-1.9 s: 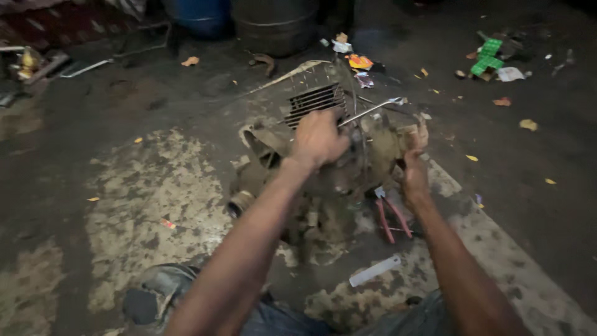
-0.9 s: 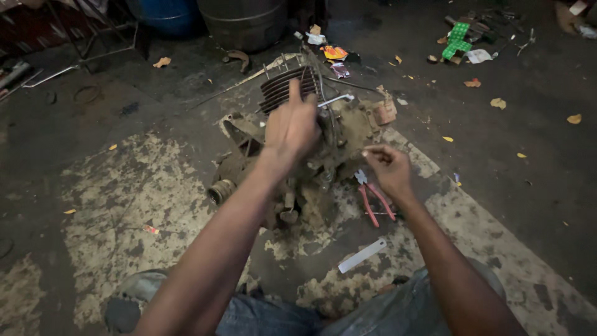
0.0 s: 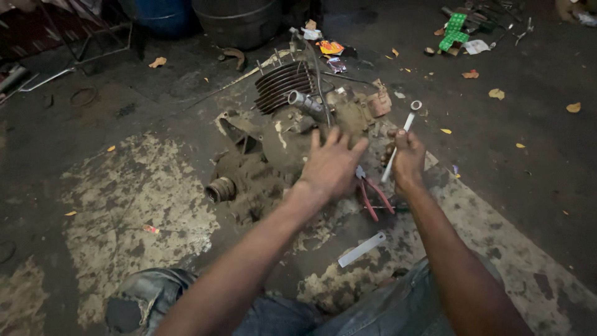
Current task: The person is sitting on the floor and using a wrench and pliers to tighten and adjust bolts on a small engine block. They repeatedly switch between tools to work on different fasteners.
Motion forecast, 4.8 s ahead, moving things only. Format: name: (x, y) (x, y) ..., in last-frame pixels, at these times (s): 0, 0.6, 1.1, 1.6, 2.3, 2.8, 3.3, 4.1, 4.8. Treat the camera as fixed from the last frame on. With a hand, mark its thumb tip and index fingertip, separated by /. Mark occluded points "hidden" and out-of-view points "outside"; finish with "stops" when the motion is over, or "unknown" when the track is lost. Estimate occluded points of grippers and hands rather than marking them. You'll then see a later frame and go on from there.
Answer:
silver ring wrench: (400, 142) (391, 150) (379, 153) (356, 177) (349, 180) (346, 182) (344, 180) (332, 185) (361, 173)
left hand: (354, 181)/(363, 140) (327, 171)/(339, 145) (304, 203)/(300, 197) (281, 178)/(275, 163) (334, 89)/(307, 87) (331, 107)/(310, 99) (331, 127)/(311, 93) (330, 110)/(315, 89) (335, 119)/(316, 92)
right hand: (400, 131)/(389, 135) (387, 143)/(379, 147) (375, 143)/(371, 144) (356, 159)/(349, 166) (349, 164)/(346, 167) (343, 156)/(341, 168) (346, 152)/(351, 157) (334, 261)/(341, 250) (353, 157)/(354, 153)

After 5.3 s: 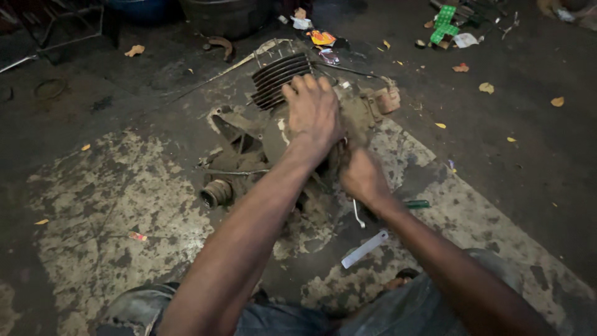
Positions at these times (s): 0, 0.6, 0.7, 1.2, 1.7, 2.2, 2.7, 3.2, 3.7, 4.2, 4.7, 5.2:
silver ring wrench: (352, 180) (356, 177) (355, 180) (363, 181) (366, 177) (354, 178) (346, 180) (344, 177) (356, 177) (368, 175) (354, 181) (352, 185)
dirty small engine block: (294, 140) (295, 142) (296, 144) (293, 143) (288, 142) (287, 142) (284, 142) (287, 137) (295, 141) (284, 143) stops
left hand: (330, 112)/(317, 84) (329, 103)/(322, 76) (329, 102)/(320, 86) (329, 106)/(320, 82) (335, 118)/(314, 85) (330, 103)/(314, 98) (330, 114)/(318, 93) (328, 98)/(321, 86) (333, 103)/(326, 91) (334, 102)/(318, 94) (323, 88)/(312, 84) (332, 94)/(312, 84)
right hand: (349, 163)/(349, 156) (349, 175)/(367, 135) (353, 168)/(375, 132) (352, 171)/(368, 145) (354, 156)/(354, 141) (340, 151)/(347, 147) (338, 157)/(348, 157) (336, 158)/(350, 136) (354, 192)/(371, 148) (358, 148)/(359, 139) (344, 154)/(347, 152) (344, 156)/(352, 163)

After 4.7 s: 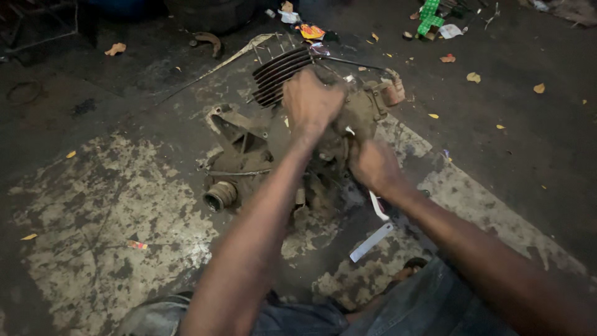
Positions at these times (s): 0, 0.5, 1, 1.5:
silver ring wrench: (366, 175) (363, 179) (365, 171) (388, 152)
right hand: (356, 149)/(358, 146) (354, 151)/(361, 157) (361, 135)/(363, 126) (371, 133)/(375, 134)

